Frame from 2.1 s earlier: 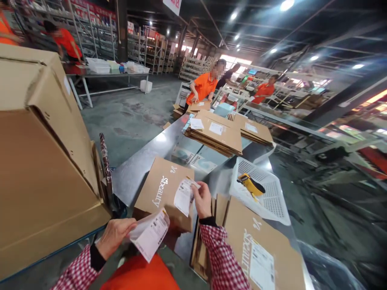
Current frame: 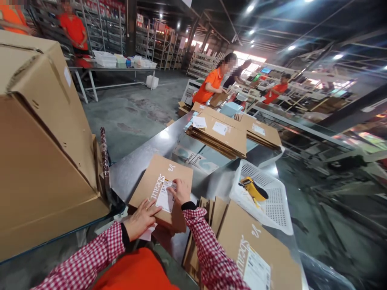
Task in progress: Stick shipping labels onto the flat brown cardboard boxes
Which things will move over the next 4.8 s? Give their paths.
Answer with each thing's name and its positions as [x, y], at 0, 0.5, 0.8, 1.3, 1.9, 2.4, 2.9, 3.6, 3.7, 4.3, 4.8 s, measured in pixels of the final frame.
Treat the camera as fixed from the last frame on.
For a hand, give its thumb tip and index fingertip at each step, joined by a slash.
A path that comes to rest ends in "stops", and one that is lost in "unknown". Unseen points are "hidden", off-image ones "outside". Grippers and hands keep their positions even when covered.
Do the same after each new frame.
strip of shipping labels on backing paper: [147, 233] [145, 240] [134, 232] [133, 248] [125, 232] [123, 230] [136, 245] [101, 247] [89, 260] outside hidden
flat brown Sbeauty box: [163, 192] [163, 192] [163, 191] [181, 203] [163, 187] [161, 185] [160, 182] [252, 263] [258, 279] [262, 271] [262, 271]
white shipping label: [166, 197] [167, 191] [165, 195] [184, 208] [167, 191] [164, 192] [164, 189] [257, 276] [261, 284] stops
left hand: [155, 224]/[155, 225] [153, 229]/[152, 229] [140, 218]/[141, 220] [142, 230]/[145, 229] [136, 214]/[138, 211] [132, 209]/[135, 209] [141, 236]/[143, 239] [104, 229]/[115, 231] [94, 237]/[105, 242] outside unknown
right hand: [169, 187]/[172, 184] [160, 193]/[161, 183] [187, 193]/[188, 189] [208, 225]/[209, 213] [186, 207]/[185, 204] [166, 228]/[176, 206] [168, 222]/[172, 210] outside outside outside/[58, 245] outside

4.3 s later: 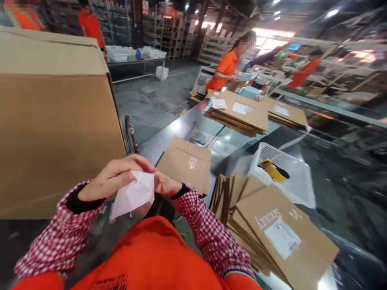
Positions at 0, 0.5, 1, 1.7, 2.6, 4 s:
strip of shipping labels on backing paper: [134, 194] [201, 233] [223, 245] [198, 220] [178, 201] [170, 202]
left hand: [137, 175]/[145, 182] [186, 219]/[181, 212] [230, 271]/[221, 228] [198, 212]/[195, 207] [167, 192]/[166, 194] [175, 200]/[174, 200]
right hand: [163, 200]/[138, 176] [244, 225]/[232, 207] [233, 234]/[232, 224] [208, 216]/[204, 216] [189, 162]/[193, 157] unknown

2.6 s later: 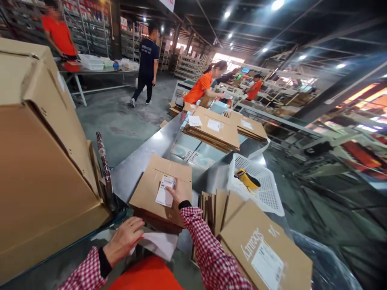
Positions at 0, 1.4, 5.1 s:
strip of shipping labels on backing paper: [156, 243] [142, 265] outside
flat brown cardboard box: [163, 189] hidden [254, 279]
white shipping label: [166, 191] hidden [254, 282]
left hand: [143, 232]/[142, 235] [147, 262]/[147, 257] outside

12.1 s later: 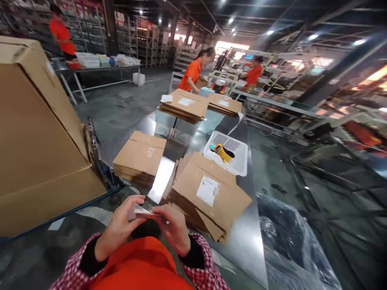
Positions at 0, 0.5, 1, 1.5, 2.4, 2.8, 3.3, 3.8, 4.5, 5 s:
strip of shipping labels on backing paper: [144, 213] [129, 174] [125, 172] [122, 175] [126, 160] [119, 164] [118, 165] [119, 169] [120, 173] [125, 170]
flat brown cardboard box: [141, 153] [141, 153] [141, 153] [141, 153] [173, 167] [201, 180] stops
flat brown cardboard box: hidden hidden hidden hidden [139, 153] [139, 153] [139, 153] [139, 153] [140, 153] [181, 168]
white shipping label: hidden hidden [146, 160] [146, 161] [179, 177] [209, 191] [209, 191] [209, 191] [209, 191] hidden
white shipping label: hidden hidden hidden hidden hidden hidden hidden [148, 154] [144, 159] [182, 171]
left hand: [143, 214]/[142, 206] [123, 171]/[128, 174] [124, 165]/[127, 168] [122, 167]/[124, 171] [117, 155]/[124, 161] [114, 159]/[117, 150] [119, 162]/[121, 158] unknown
right hand: [153, 216]/[151, 212] [146, 160]/[144, 160] [142, 150]/[145, 145] [144, 153]/[150, 149] unknown

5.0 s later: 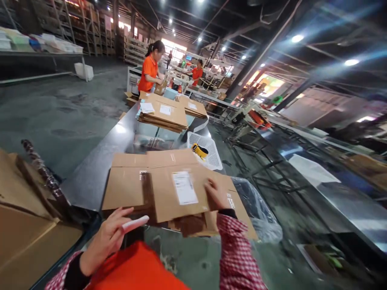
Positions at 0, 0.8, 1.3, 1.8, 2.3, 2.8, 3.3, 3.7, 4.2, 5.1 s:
strip of shipping labels on backing paper: [135, 224] [129, 221] [124, 215] [121, 209] [122, 214] [123, 218] [120, 217] [121, 217] [139, 219] [136, 220]
flat brown cardboard box: [183, 184] [218, 200] [218, 200] [218, 200] [218, 200] [218, 200] [218, 200] [218, 200] hidden hidden
flat brown cardboard box: [126, 182] [126, 182] [126, 182] [126, 182] [126, 182] [126, 182] [126, 182] [130, 181] [212, 189] [221, 201]
white shipping label: [184, 188] [217, 202] [217, 202] [217, 202] [217, 202] [217, 202] [217, 202] [217, 202] hidden hidden
white shipping label: hidden hidden hidden hidden hidden [135, 181] [136, 180] [135, 183] [216, 195] [222, 203]
left hand: [125, 225]/[134, 221] [130, 227]/[126, 211] [125, 215]/[120, 202] [119, 210]/[117, 198] [120, 208]/[121, 207] [110, 217]/[115, 219] [111, 215]/[115, 219] [111, 216]/[114, 218] [124, 225]/[135, 222] [138, 221]/[134, 213]
right hand: [202, 183]/[201, 180] [134, 225]/[133, 227] [127, 220]/[128, 208] [127, 208]/[127, 209] [132, 200]/[130, 203] [138, 175]/[141, 170] [130, 183]/[134, 173] [154, 185]/[156, 182] [225, 188]/[230, 186] [143, 223]/[141, 211]

